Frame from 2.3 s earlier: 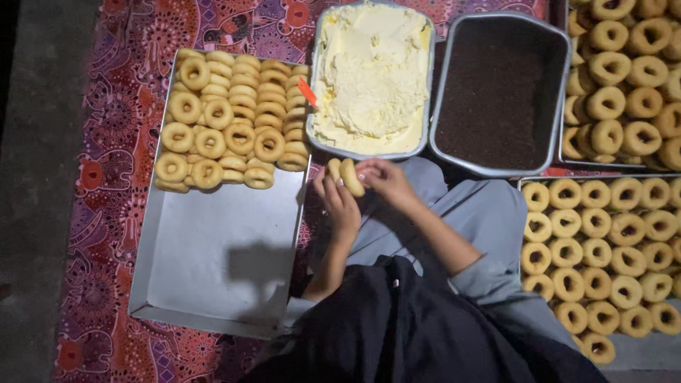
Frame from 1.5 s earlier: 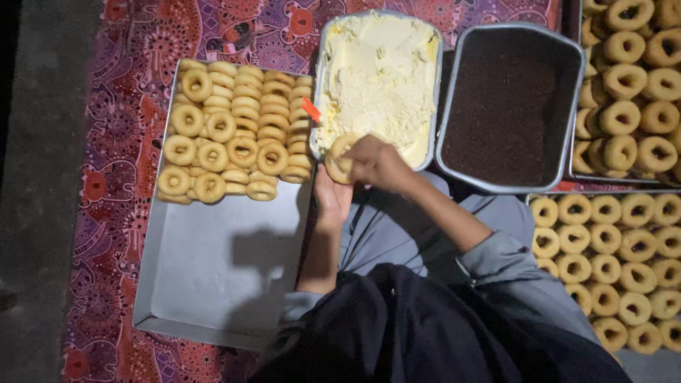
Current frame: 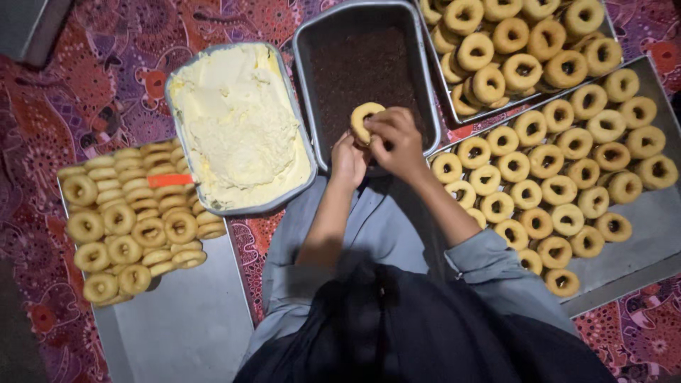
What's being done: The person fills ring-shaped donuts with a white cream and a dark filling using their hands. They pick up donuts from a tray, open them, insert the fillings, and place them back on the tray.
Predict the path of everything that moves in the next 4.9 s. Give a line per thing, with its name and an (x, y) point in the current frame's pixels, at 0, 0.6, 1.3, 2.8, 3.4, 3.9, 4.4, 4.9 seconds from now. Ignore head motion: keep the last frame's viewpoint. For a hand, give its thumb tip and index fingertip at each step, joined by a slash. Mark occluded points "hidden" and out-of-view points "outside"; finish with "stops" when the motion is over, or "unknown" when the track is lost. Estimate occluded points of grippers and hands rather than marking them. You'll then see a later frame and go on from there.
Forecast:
ring donut: (367, 119) (662, 210) (630, 207) hidden hidden hidden (637, 213) (637, 213)
ring donut: (361, 134) (650, 218) hidden hidden hidden hidden hidden hidden
ring donut: hidden hidden hidden (229, 215) (235, 209) (372, 137) (365, 118) (467, 142)
ring donut: hidden hidden hidden (253, 219) (247, 214) (311, 155) (354, 132) (458, 154)
left hand: (354, 132)/(362, 121) (326, 167)/(318, 154) (210, 275)/(194, 284) (231, 219)/(247, 201) (229, 215)/(240, 197) (303, 159)/(306, 151) (338, 132)/(350, 125) (366, 136)/(351, 118)
right hand: (378, 129)/(380, 110) (663, 201)/(664, 194) (644, 200)/outside (242, 212)/(231, 207) (249, 222)/(235, 213) (368, 139)/(369, 131) (374, 132)/(373, 117) (470, 159)/(468, 145)

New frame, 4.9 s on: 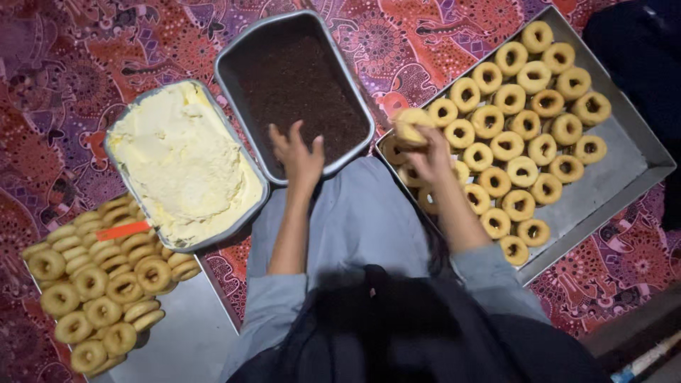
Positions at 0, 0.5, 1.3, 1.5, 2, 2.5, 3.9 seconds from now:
ring donut: (414, 124) (559, 226) (558, 220) stops
ring donut: hidden hidden (212, 270) (235, 252) (163, 222) (154, 265) (395, 112)
ring donut: hidden hidden (224, 272) (260, 265) (236, 246) (226, 243) (391, 125)
left hand: (318, 140)/(300, 126) (217, 283)/(204, 285) (233, 267)/(213, 280) (245, 263)/(242, 261) (212, 257)/(228, 239) (205, 249)/(212, 229) (315, 135)/(303, 127)
right hand: (421, 139)/(416, 126) (559, 222)/(563, 222) (302, 221)/(295, 218) (255, 235)/(261, 226) (223, 214)/(209, 212) (218, 239)/(205, 232) (413, 119)/(403, 113)

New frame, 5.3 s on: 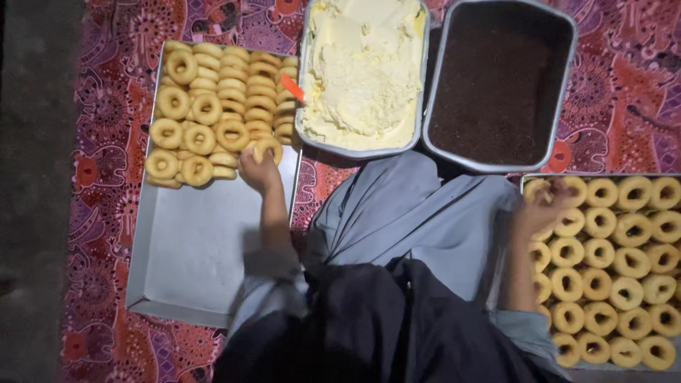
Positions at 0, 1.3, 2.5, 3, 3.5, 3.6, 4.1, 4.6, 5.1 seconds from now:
ring donut: hidden (355, 170) (359, 113) (422, 127) (516, 133) (510, 126) (574, 154) outside outside
ring donut: (266, 151) (332, 175) (333, 160) (395, 158) (471, 116) (465, 128) (551, 158) hidden hidden
left hand: (270, 152)/(259, 154) (333, 181)/(324, 166) (312, 163)/(331, 151) (373, 155)/(389, 145) (458, 124)/(458, 124) (448, 124)/(456, 128) (481, 129)/(476, 122) (316, 166)/(314, 161) (275, 199)/(272, 194)
right hand: (540, 190)/(560, 180) (360, 190)/(363, 172) (353, 139)/(349, 130) (421, 145)/(426, 134) (513, 140)/(511, 130) (501, 142)/(504, 130) (541, 172)/(564, 156) outside outside

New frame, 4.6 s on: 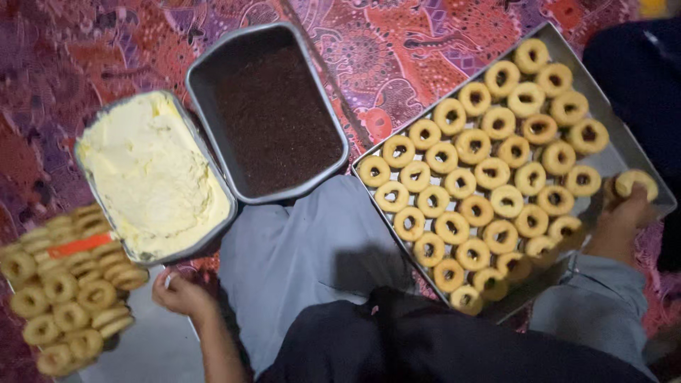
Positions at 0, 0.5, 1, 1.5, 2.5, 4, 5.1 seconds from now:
ring donut: (635, 186) (589, 109) stops
ring donut: hidden hidden hidden hidden (215, 283) (164, 272) (310, 143)
ring donut: hidden hidden hidden hidden (237, 290) (209, 249) (284, 139)
metal tray of filled donuts: (505, 179) (505, 179) (505, 179) (503, 142) (488, 123) stops
left hand: (174, 275)/(171, 271) (164, 323)/(160, 320) (158, 326)/(161, 322) (158, 318)/(159, 316) (217, 284)/(212, 282) (189, 255)/(200, 237) (287, 147)/(285, 146)
right hand: (651, 170)/(644, 167) (637, 204)/(679, 215) (637, 252)/(616, 232) (578, 223)/(581, 215) (228, 271)/(220, 256) (191, 276)/(175, 271) (325, 134)/(316, 127)

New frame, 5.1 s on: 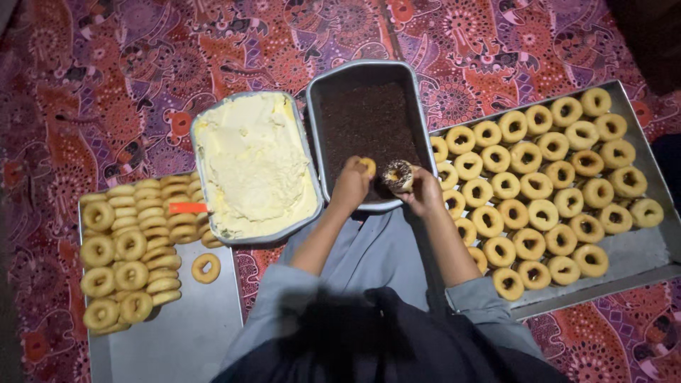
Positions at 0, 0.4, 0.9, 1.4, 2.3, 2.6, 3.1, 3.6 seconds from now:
ring donut: (398, 177) (372, 164) (581, 223) (633, 257) (596, 259) stops
ring donut: (366, 167) (368, 178) (569, 231) hidden hidden hidden hidden hidden
ring donut: (205, 268) (205, 268) (205, 268) (205, 268) (192, 236) (177, 243) (260, 274) (265, 264)
ring donut: hidden hidden hidden hidden hidden hidden (259, 265) (377, 259)
left hand: (368, 175)/(364, 173) (356, 169)/(365, 159) (354, 188)/(347, 174) (258, 281)/(253, 278) (196, 240)/(186, 239) (204, 240)/(184, 230) (263, 275)/(247, 272) (261, 263)/(272, 255)
right hand: (411, 172)/(404, 164) (390, 166)/(397, 147) (592, 224)/(582, 213) (646, 245)/(646, 244) (552, 235)/(584, 228) (540, 232)/(566, 221) (352, 261)/(353, 237) (383, 257)/(374, 241)

